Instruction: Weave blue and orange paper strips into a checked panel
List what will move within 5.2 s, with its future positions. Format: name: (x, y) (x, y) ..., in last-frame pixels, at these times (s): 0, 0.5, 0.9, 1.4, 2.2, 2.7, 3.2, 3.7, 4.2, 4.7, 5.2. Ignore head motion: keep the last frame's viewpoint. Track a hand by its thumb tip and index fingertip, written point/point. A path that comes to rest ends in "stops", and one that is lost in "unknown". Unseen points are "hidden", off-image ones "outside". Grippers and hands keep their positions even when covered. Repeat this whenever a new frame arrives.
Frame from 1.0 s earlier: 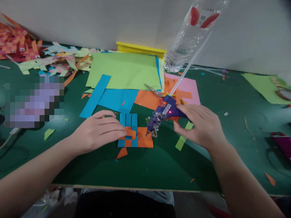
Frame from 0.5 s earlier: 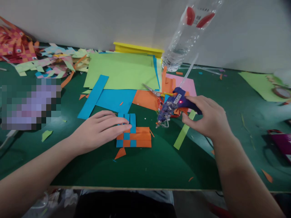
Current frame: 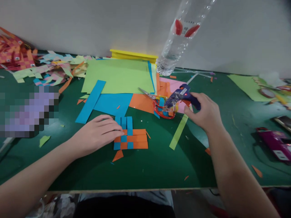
purple hot glue gun: (182, 94) (201, 88) (203, 89) (203, 88) (192, 81) (195, 81) stops
small blue paper scrap: (161, 102) (161, 102) (161, 102) (161, 102) (161, 102) (161, 102) (161, 102) (161, 102) (167, 106) (182, 101) hidden
right hand: (184, 106)/(187, 95) (196, 99)/(206, 92) (198, 98)/(208, 95) (195, 95)/(205, 93) (188, 83)/(197, 83) (166, 102)/(166, 98) (162, 108)/(160, 105) (171, 105)/(170, 105) (168, 107)/(167, 105) (184, 99)/(184, 97) (163, 109)/(164, 103)

